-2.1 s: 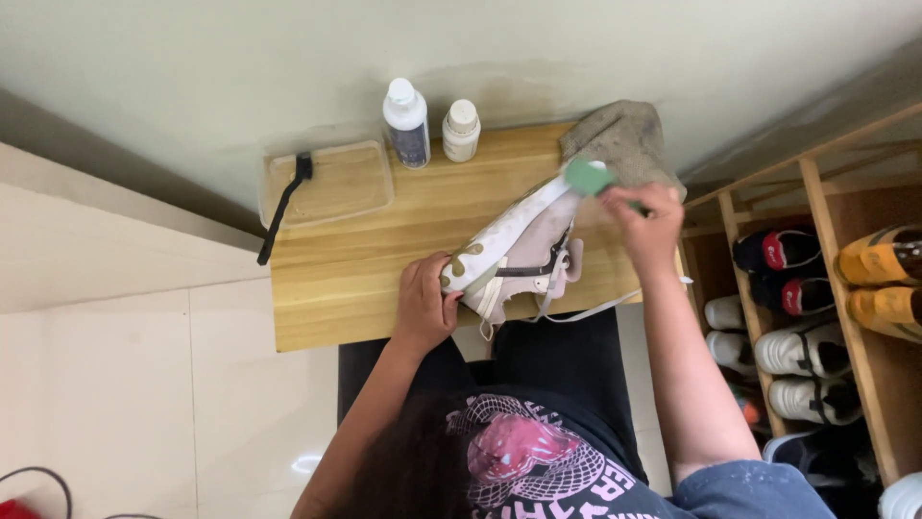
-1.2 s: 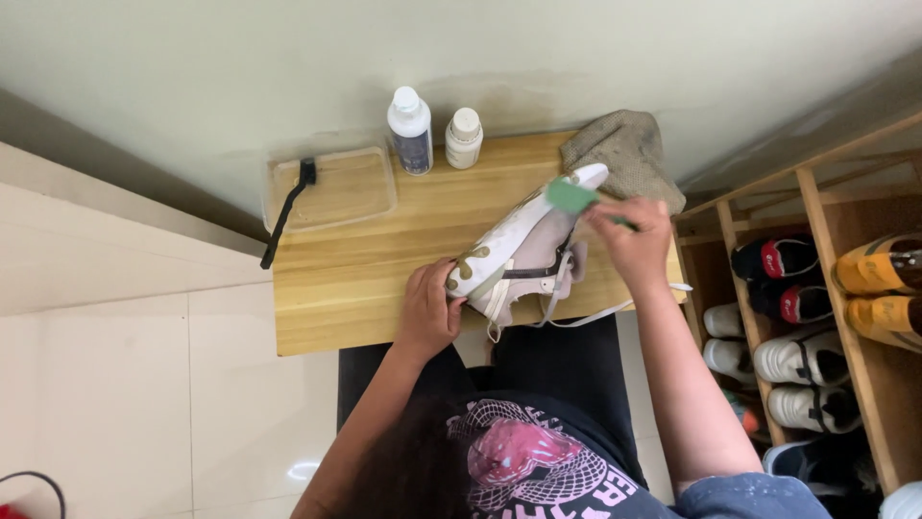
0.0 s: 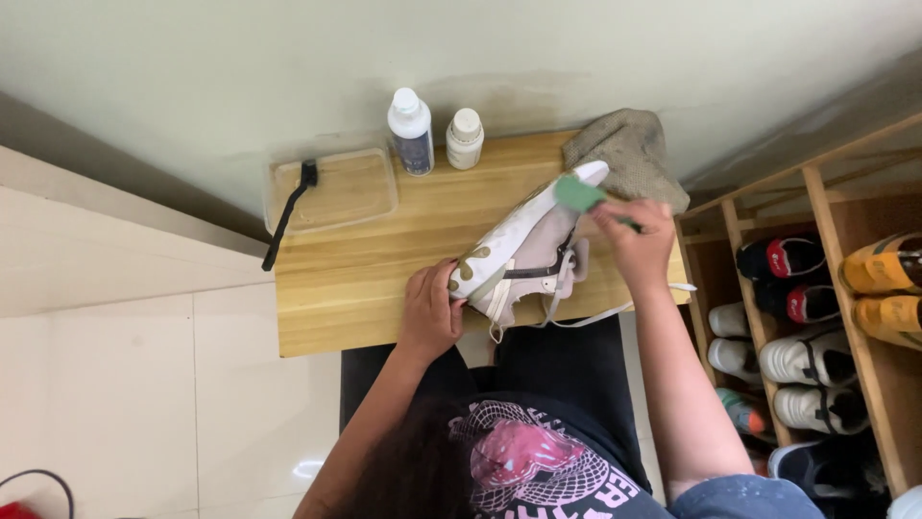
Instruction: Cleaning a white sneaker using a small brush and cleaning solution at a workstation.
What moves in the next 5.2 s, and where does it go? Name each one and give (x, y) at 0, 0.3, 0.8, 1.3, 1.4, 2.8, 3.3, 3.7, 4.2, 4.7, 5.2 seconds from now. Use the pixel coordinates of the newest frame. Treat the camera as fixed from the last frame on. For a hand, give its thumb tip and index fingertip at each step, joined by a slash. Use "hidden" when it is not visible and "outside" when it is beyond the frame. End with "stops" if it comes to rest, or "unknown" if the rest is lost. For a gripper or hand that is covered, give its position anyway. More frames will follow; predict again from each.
green scrub brush: (589, 199) (592, 195) (540, 198) (369, 182) (367, 180) (376, 188) (381, 193) (382, 197) (531, 210) (531, 235) (536, 244)
left hand: (465, 301)/(455, 260) (466, 301)/(454, 262) (465, 300)/(456, 260) (459, 297)/(452, 258) (459, 297)/(451, 257) (467, 294)/(460, 255) (466, 293)/(459, 255) (469, 292)/(459, 255) (468, 295)/(462, 255) (479, 289)/(472, 249) (482, 287)/(474, 251)
right hand: (593, 212)/(603, 207) (596, 209)/(605, 204) (549, 216)/(553, 204) (411, 190)/(377, 171) (405, 188)/(377, 172) (418, 213)/(389, 184) (426, 219)/(389, 190) (430, 223)/(396, 197) (557, 247)/(542, 214) (545, 267)/(542, 247) (549, 274)/(543, 255)

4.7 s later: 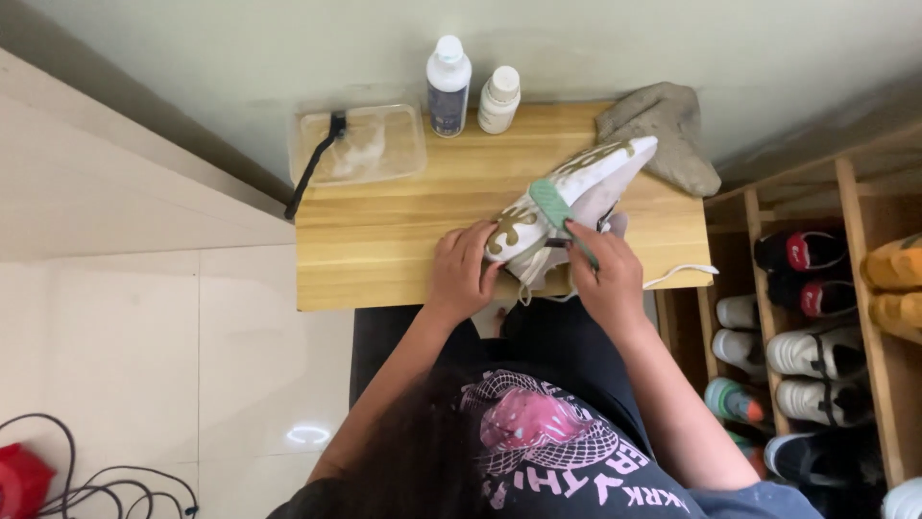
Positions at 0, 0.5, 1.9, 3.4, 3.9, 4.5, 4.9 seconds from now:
green scrub brush: (556, 212) (560, 221) (559, 228) (565, 234) (561, 230) (574, 224) (599, 204)
right hand: (568, 246)/(567, 225) (570, 254)/(566, 234) (570, 258)/(567, 246) (576, 267)/(573, 247) (572, 264)/(571, 244) (587, 256)/(583, 246) (607, 237)/(607, 222)

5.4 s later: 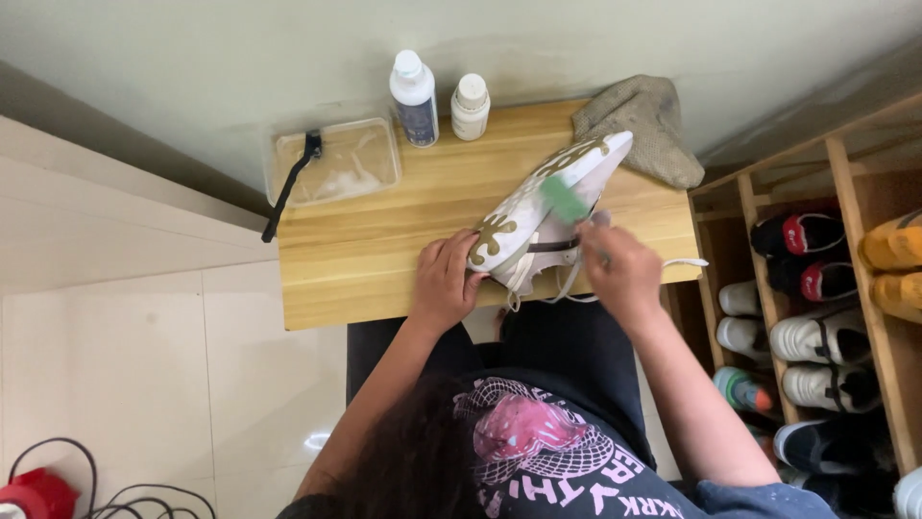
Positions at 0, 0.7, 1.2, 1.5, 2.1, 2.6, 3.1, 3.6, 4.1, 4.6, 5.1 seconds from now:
green scrub brush: (571, 208) (604, 184) (588, 191) (616, 177) (631, 172) (614, 183) (598, 183) (631, 169) (641, 171) (625, 178) (613, 177)
right hand: (581, 235)/(583, 238) (612, 216)/(610, 211) (597, 223)/(598, 216) (615, 215)/(621, 203) (630, 206)/(635, 191) (618, 217)/(618, 207) (603, 217)/(603, 204) (625, 202)/(632, 189) (636, 203)/(644, 187) (621, 210)/(628, 198) (616, 214)/(619, 200)

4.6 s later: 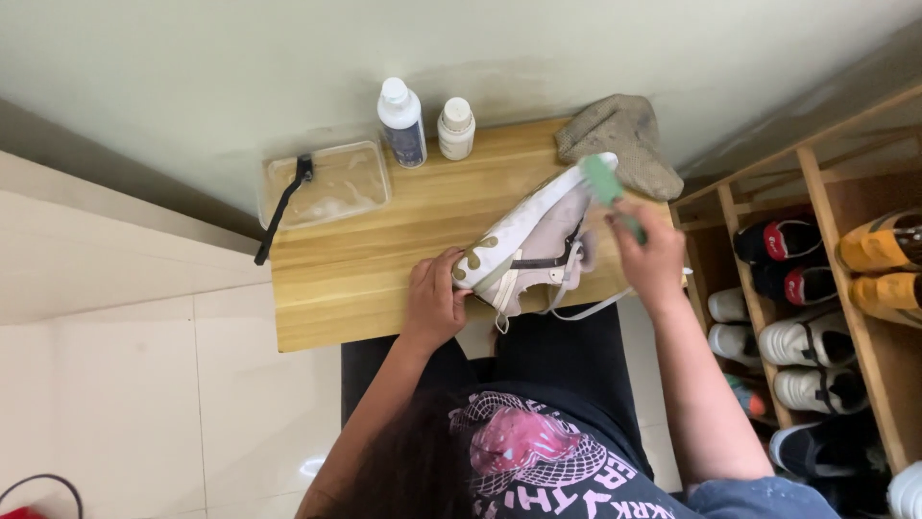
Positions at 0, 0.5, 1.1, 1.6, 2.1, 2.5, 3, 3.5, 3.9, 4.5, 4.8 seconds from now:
green scrub brush: (608, 190) (596, 189) (616, 177) (621, 173) (625, 171) (632, 175) (633, 173) (626, 171) (633, 168) (611, 171) (611, 173)
right hand: (606, 221)/(612, 209) (601, 225)/(603, 211) (612, 210)/(617, 195) (620, 206)/(625, 190) (625, 206)/(630, 188) (635, 203)/(639, 189) (634, 203)/(638, 189) (626, 203)/(632, 187) (633, 201)/(637, 183) (615, 202)/(621, 184) (608, 206)/(614, 189)

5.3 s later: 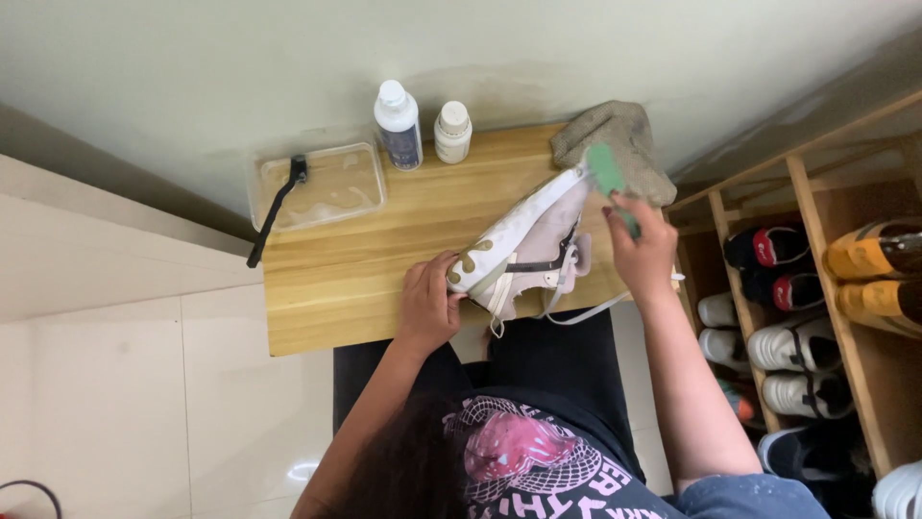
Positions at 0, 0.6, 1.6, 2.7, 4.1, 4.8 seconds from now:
green scrub brush: (609, 179) (621, 192) (583, 217) (574, 202) (591, 195) (566, 216)
right hand: (601, 213)/(607, 197) (618, 223)/(625, 206) (599, 248)/(595, 232) (578, 237)/(577, 225) (592, 229)/(596, 221) (574, 247)/(574, 239)

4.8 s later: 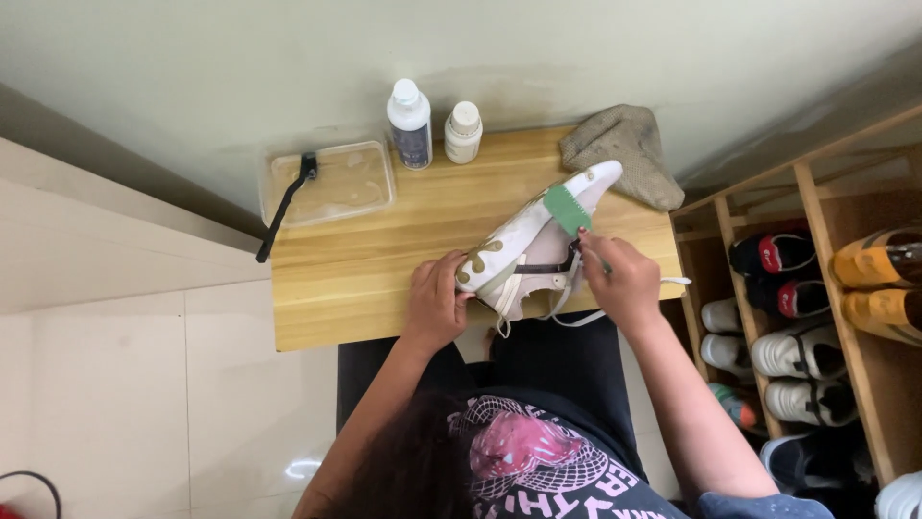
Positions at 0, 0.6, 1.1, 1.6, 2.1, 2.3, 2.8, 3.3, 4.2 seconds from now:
green scrub brush: (573, 218) (544, 246) (521, 253) (514, 255) (497, 268) (498, 263) (507, 256) (509, 259) (530, 266)
white and pale pink sneaker: (536, 242) (537, 241) (534, 236) (533, 233) (533, 232) (533, 228) stops
right hand: (581, 250)/(581, 242) (556, 277)/(550, 257) (530, 285)/(528, 265) (529, 285)/(523, 271) (517, 299)/(513, 291) (517, 295)/(515, 288) (525, 288)/(518, 276) (528, 292)/(522, 279) (550, 295)/(545, 281)

